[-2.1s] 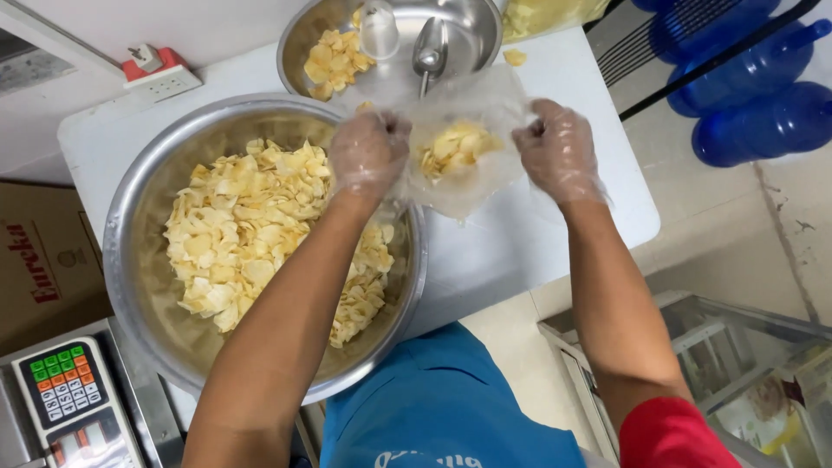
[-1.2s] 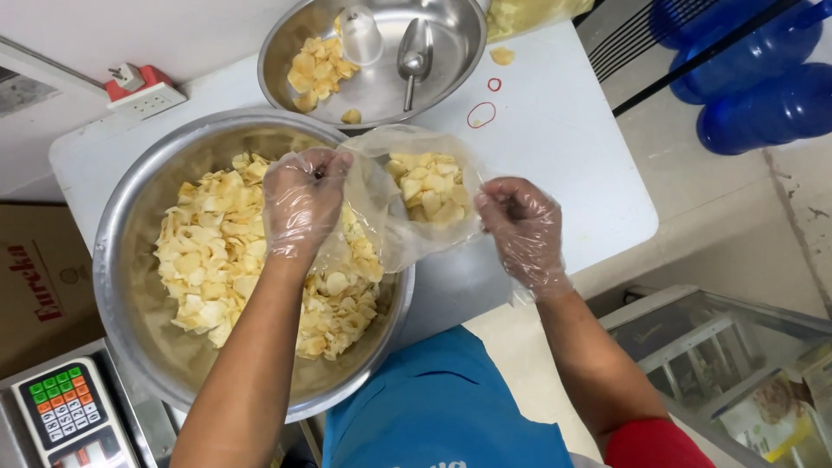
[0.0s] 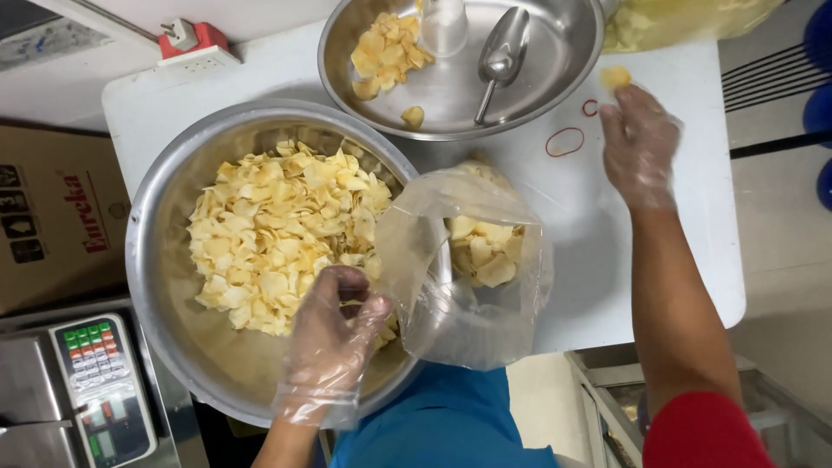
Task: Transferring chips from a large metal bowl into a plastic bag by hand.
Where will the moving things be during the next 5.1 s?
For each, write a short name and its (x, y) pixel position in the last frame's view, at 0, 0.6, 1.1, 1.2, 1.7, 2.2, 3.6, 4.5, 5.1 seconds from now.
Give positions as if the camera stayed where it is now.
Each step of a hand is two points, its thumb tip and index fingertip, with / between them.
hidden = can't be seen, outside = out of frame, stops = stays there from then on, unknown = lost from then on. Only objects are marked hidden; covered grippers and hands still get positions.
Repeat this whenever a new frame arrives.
clear plastic bag of chips: (468, 260) (485, 237) (487, 219) (485, 217) (488, 215) (494, 233) stops
handful of yellow chips: hidden hidden hidden hidden hidden hidden (302, 356) (310, 343) (214, 354)
left hand: (390, 295)/(371, 289) (390, 251)/(379, 293) (371, 235)/(361, 268) (375, 234)/(360, 268) (296, 325)/(298, 330) (223, 352)/(223, 346) (268, 338)/(283, 345) (295, 326)/(293, 328) (180, 364)/(198, 332)
right hand: (608, 101)/(613, 97) (614, 211)/(612, 165) (583, 215)/(576, 192) (581, 213)/(575, 191) (438, 337)/(447, 334) (340, 315)/(347, 284) (285, 368)/(330, 314) (304, 371)/(325, 317) (236, 400)/(224, 326)

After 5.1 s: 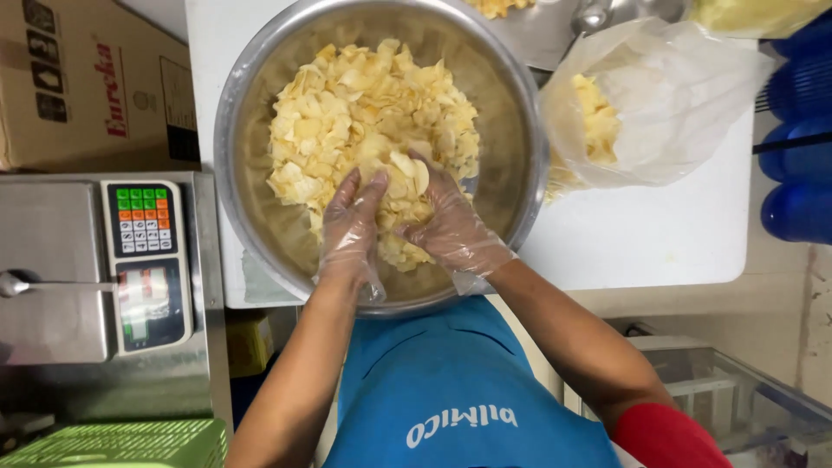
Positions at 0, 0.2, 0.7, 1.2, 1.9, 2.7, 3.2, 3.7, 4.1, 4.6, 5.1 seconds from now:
handful of yellow chips: (394, 179) (440, 133) (777, 46) hidden hidden hidden hidden hidden hidden hidden hidden
handful of yellow chips: hidden hidden hidden hidden hidden hidden (387, 195) (392, 205) (390, 208) (396, 214) (389, 209)
left hand: (387, 167)/(359, 168) (429, 128)/(388, 118) outside (740, 80)/(691, 58) (306, 185)/(301, 194) (338, 163)/(334, 183) (352, 175)/(337, 198) (368, 171)/(369, 194) (380, 173)/(369, 188) (375, 188)/(370, 197) (366, 187)/(358, 194)
right hand: (404, 230)/(409, 153) (431, 204)/(461, 97) (682, 131)/(779, 8) (721, 128)/(697, 91) (435, 128)/(442, 105) (410, 128)/(430, 109) (409, 171)/(421, 163) (400, 180)/(426, 168) (384, 193)/(405, 165) (396, 220)/(425, 183) (399, 223)/(413, 181)

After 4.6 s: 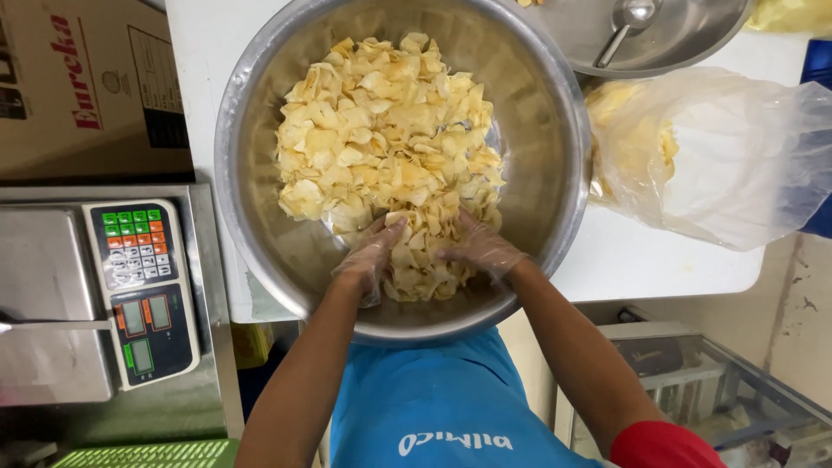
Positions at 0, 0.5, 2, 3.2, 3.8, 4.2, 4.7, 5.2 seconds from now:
handful of yellow chips: (426, 244) (420, 242) outside hidden hidden hidden hidden hidden
small thin chip piece: hidden hidden hidden hidden outside (644, 273) hidden hidden
left hand: (406, 220)/(394, 220) (399, 223)/(382, 220) outside (673, 196)/(658, 214) (712, 223)/(660, 248) (379, 240)/(373, 237) (326, 225)/(306, 217) (353, 216)/(344, 222)
right hand: (430, 257)/(456, 207) (435, 262)/(445, 208) outside (550, 277)/(563, 251) outside (599, 243)/(604, 233) (380, 219)/(379, 178) (439, 166)/(472, 111)

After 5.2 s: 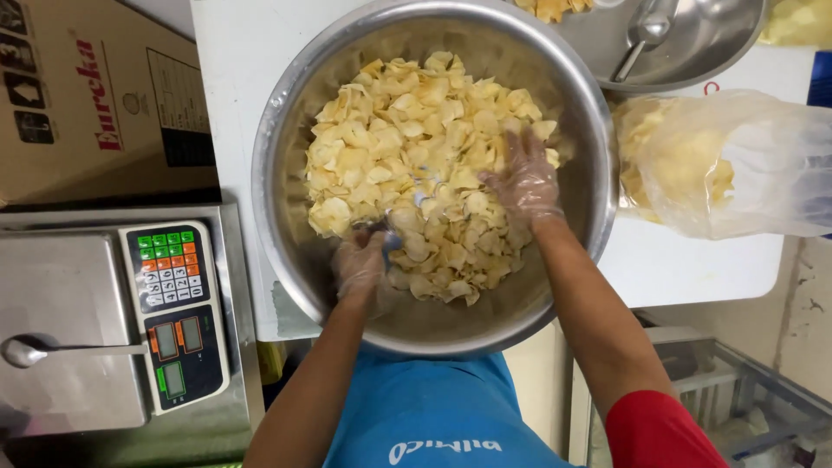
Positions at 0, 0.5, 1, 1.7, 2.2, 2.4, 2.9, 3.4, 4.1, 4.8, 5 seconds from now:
clear plastic bag of chips: (718, 164) (718, 164) (718, 164) (718, 164) (718, 164) (718, 164) (718, 164) (718, 164) (753, 167) (802, 178) (779, 171)
handful of yellow chips: hidden hidden (432, 221) (430, 220) (503, 213) (640, 194) outside outside hidden hidden hidden
left hand: (388, 232)/(377, 238) (383, 219)/(376, 228) (399, 180)/(395, 209) (431, 197)/(400, 207) (503, 221)/(438, 211) (674, 235)/(534, 189) outside outside (811, 194)/(789, 220) outside outside/(815, 241)
right hand: (473, 182)/(504, 127) (474, 168)/(499, 143) (433, 204)/(460, 176) (431, 235)/(448, 192) (488, 276)/(506, 193) (623, 283)/(664, 167) outside outside/(810, 225) outside outside outside

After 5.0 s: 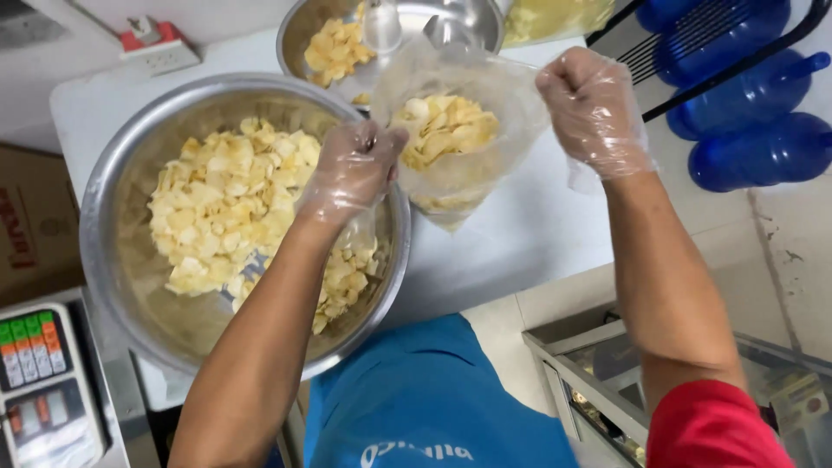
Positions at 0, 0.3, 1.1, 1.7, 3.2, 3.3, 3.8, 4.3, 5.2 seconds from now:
clear plastic bag of chips: (455, 127) (451, 135) (459, 144) (459, 144) (459, 144) (459, 144) (459, 144) (459, 144) (447, 152)
handful of yellow chips: hidden hidden hidden (274, 289) (282, 302) (288, 302) (272, 288) (186, 192) hidden
left hand: (403, 132)/(381, 164) (384, 143)/(384, 178) (289, 212)/(292, 226) (256, 288)/(252, 287) (269, 287)/(269, 295) (279, 284)/(277, 290) (261, 278)/(259, 280) (178, 202)/(174, 170) (342, 153)/(356, 115)
right hand: (549, 78)/(552, 98) (534, 89)/(541, 109) (370, 277)/(361, 256) (257, 293)/(299, 251) (275, 322)/(298, 275) (274, 321)/(307, 279) (258, 317)/(270, 260) (226, 245)/(171, 167) (454, 143)/(442, 121)

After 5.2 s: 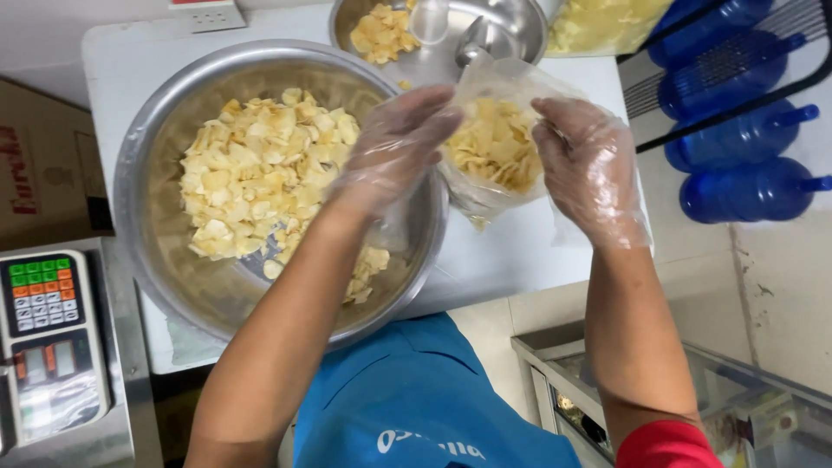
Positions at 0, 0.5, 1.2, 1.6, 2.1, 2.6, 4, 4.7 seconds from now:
handful of yellow chips: hidden hidden hidden hidden (290, 219) (278, 233) (305, 189) (540, 115)
left hand: (461, 115)/(456, 87) (205, 235)/(191, 237) (232, 176)/(224, 180) (231, 209)/(228, 224) (224, 188)/(234, 213) (252, 210)/(253, 228) (273, 185)/(270, 183) (540, 74)/(482, 56)
right hand: (544, 125)/(535, 103) (317, 178)/(318, 152) (276, 136)/(299, 115) (324, 187)/(343, 172) (333, 193)/(348, 193) (285, 207)/(306, 204) (284, 219)/(309, 162) (535, 144)/(546, 81)

